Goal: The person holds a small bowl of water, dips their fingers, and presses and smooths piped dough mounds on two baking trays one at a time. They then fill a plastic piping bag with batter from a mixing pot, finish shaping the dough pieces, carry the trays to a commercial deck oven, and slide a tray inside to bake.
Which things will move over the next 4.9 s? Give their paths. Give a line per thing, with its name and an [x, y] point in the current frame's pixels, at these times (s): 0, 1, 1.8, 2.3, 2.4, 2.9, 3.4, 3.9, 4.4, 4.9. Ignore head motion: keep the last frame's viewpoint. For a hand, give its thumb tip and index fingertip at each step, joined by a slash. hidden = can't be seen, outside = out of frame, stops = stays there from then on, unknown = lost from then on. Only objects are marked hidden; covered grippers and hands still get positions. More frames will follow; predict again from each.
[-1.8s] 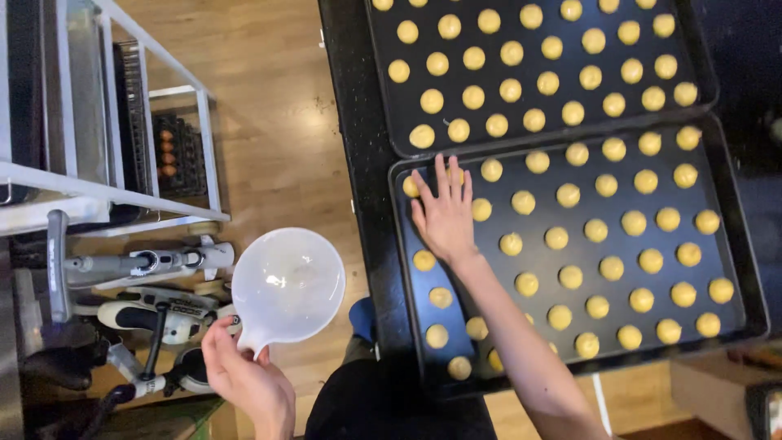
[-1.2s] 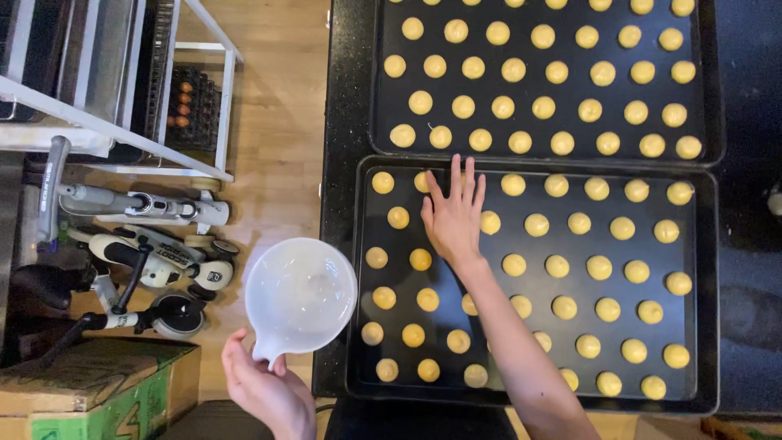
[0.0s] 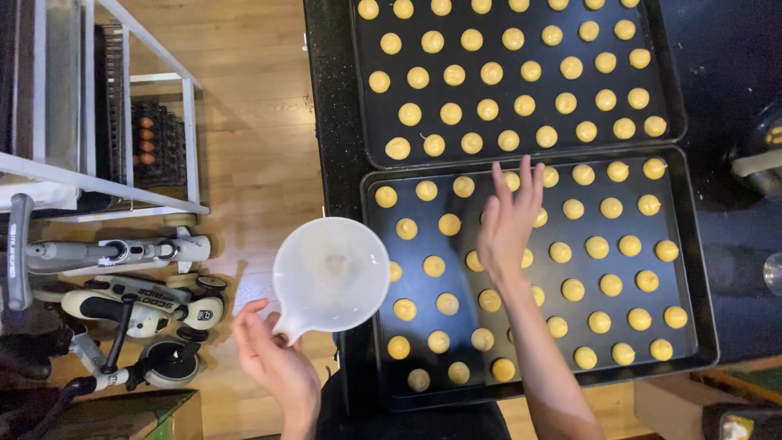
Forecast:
translucent white plastic cup with handle: [331, 275] [408, 294] [419, 292] [454, 289] [473, 285] [563, 278] [485, 285] [486, 292] [459, 310] [452, 331]
left hand: [249, 316]/[264, 304] [356, 339]/[362, 331] [363, 340]/[368, 329] [401, 331]/[406, 321] [418, 321]/[421, 313] [502, 298]/[502, 292] [444, 332]/[447, 323] [444, 342]/[448, 332] [425, 363]/[428, 355] [412, 392]/[416, 382]
right hand: [488, 199]/[490, 167] [520, 193]/[518, 169] [571, 190]/[569, 165] [598, 186]/[593, 166] [629, 187]/[627, 160] [680, 277]/[662, 231] [632, 183]/[629, 164] [666, 181]/[671, 160] [672, 226]/[670, 204] [734, 266]/[747, 218]

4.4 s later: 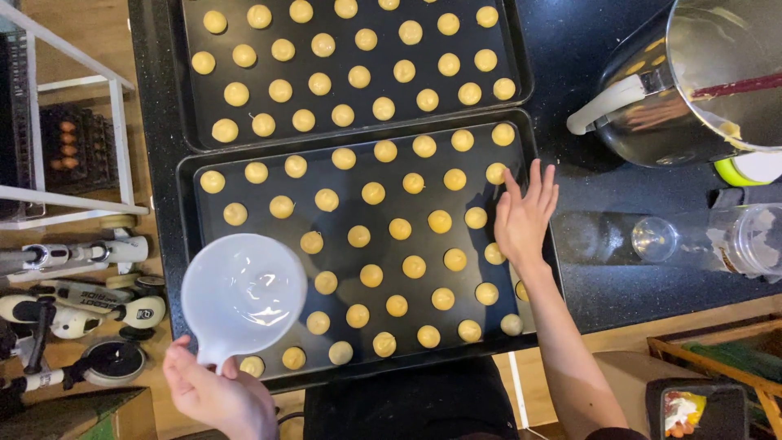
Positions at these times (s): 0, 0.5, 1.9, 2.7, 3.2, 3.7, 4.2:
translucent white plastic cup with handle: [243, 295] [228, 317] [109, 355] [135, 338] [104, 339] [81, 335] [118, 337]
left hand: [177, 351]/[191, 343] [153, 381]/[168, 372] [38, 431]/[44, 419] [57, 409]/[75, 394] [23, 412]/[38, 398] outside/[16, 391] [32, 405]/[54, 392]
right hand: [507, 196]/[509, 171] [475, 231]/[497, 178] [407, 202]/[410, 177] [340, 164]/[340, 157] [391, 171]/[397, 154] [369, 224]/[380, 199] [360, 217]/[363, 187]

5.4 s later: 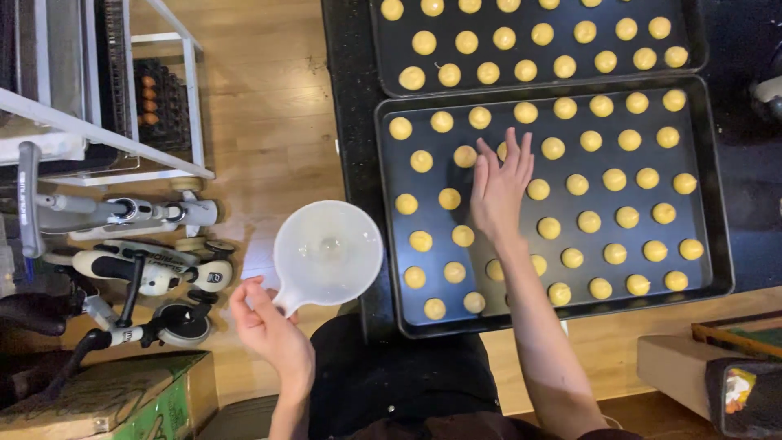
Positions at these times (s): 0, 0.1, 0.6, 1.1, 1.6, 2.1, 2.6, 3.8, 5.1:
translucent white plastic cup with handle: [328, 253] [304, 254] [273, 250] [260, 255] [265, 267] [285, 270] [363, 265] [370, 271] [513, 258]
left hand: [252, 289]/[261, 283] [229, 293]/[239, 287] [195, 291]/[207, 285] [180, 299]/[192, 291] [186, 312]/[199, 305] [207, 313]/[219, 304] [291, 292]/[296, 286] [305, 316]/[309, 308] [447, 277]/[444, 269]
right hand: [482, 162]/[479, 142] [472, 161]/[473, 141] [424, 177]/[423, 149] [422, 176]/[425, 152] [419, 194]/[419, 166] [411, 229]/[416, 191] [439, 254]/[424, 231] [501, 209]/[500, 184] [515, 319]/[512, 274]

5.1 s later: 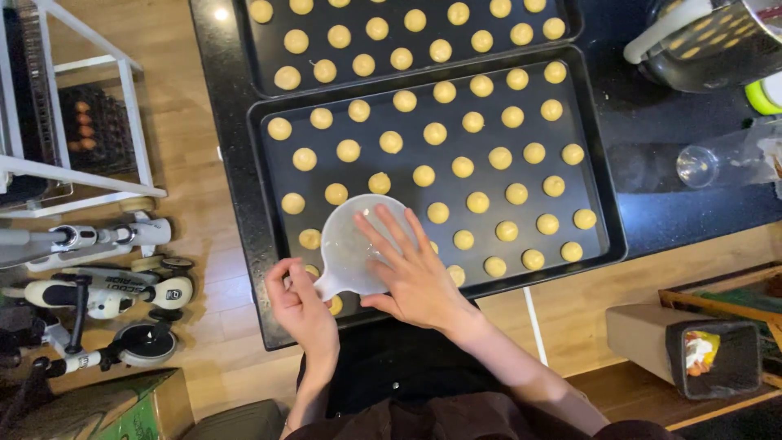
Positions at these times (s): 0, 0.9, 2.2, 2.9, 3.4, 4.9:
translucent white plastic cup with handle: [370, 244] [353, 249] [375, 241] [434, 243] [415, 245] [251, 275]
left hand: [297, 270]/[299, 262] [290, 293]/[298, 287] [314, 280]/[322, 275] [368, 261]/[372, 257] [348, 269]/[350, 267] [175, 333]/[186, 324]
right hand: [363, 305]/[369, 260] [522, 165]/[528, 147] [602, 167]/[604, 146] [513, 276]/[505, 223] [588, 200]/[590, 175] [473, 224]/[477, 199]

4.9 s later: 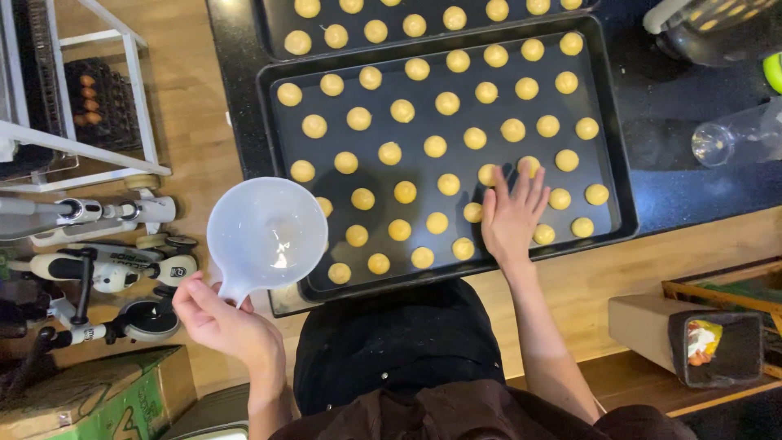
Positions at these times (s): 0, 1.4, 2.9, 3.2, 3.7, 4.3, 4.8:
translucent white plastic cup with handle: [266, 233] [135, 280] [140, 285] [180, 286] [168, 288] [173, 289] [190, 285]
left hand: [192, 285]/[202, 278] [44, 332]/[62, 322] [44, 328]/[63, 320] [91, 314]/[104, 307] [74, 323]/[94, 315] [73, 324]/[96, 313] [91, 316]/[112, 308]
right hand: [487, 194]/[492, 170] [428, 205]/[438, 179] [309, 231]/[314, 203] [127, 363]/[125, 301] [301, 265]/[303, 238] [352, 254]/[361, 229] [398, 254]/[411, 229]

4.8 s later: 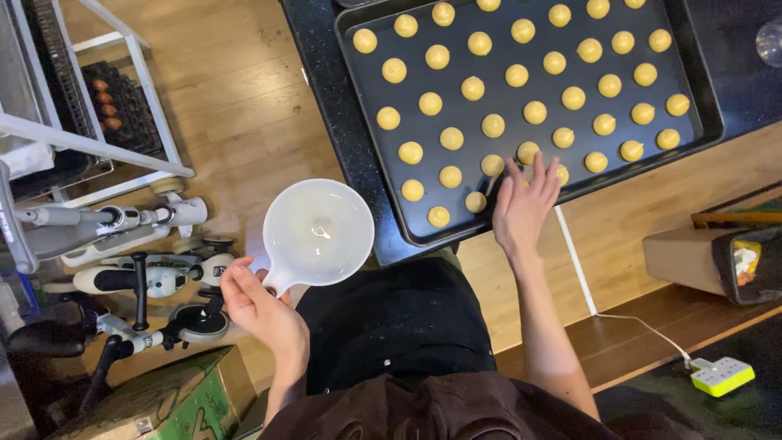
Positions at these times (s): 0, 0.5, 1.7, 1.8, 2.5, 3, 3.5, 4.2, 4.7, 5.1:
translucent white plastic cup with handle: [318, 232] [376, 210] [481, 240] [488, 240] [508, 225] [523, 220] [517, 218] [576, 203] [541, 215] [446, 250]
left hand: [237, 269]/[250, 262] [299, 239]/[308, 234] [450, 298]/[450, 288] [456, 297]/[454, 287] [471, 277]/[470, 269] [483, 266]/[483, 257] [482, 267]/[481, 257] [525, 230]/[521, 224] [499, 259]/[497, 251] [424, 322]/[424, 306]
right hand: [507, 180]/[514, 155] [525, 187]/[529, 150] [577, 157]/[583, 123] [585, 150]/[587, 123] [627, 139]/[620, 116] [699, 116]/[697, 95] [715, 113]/[713, 89] [699, 217]/[651, 179] [724, 143]/[712, 124] [691, 146]/[684, 126]

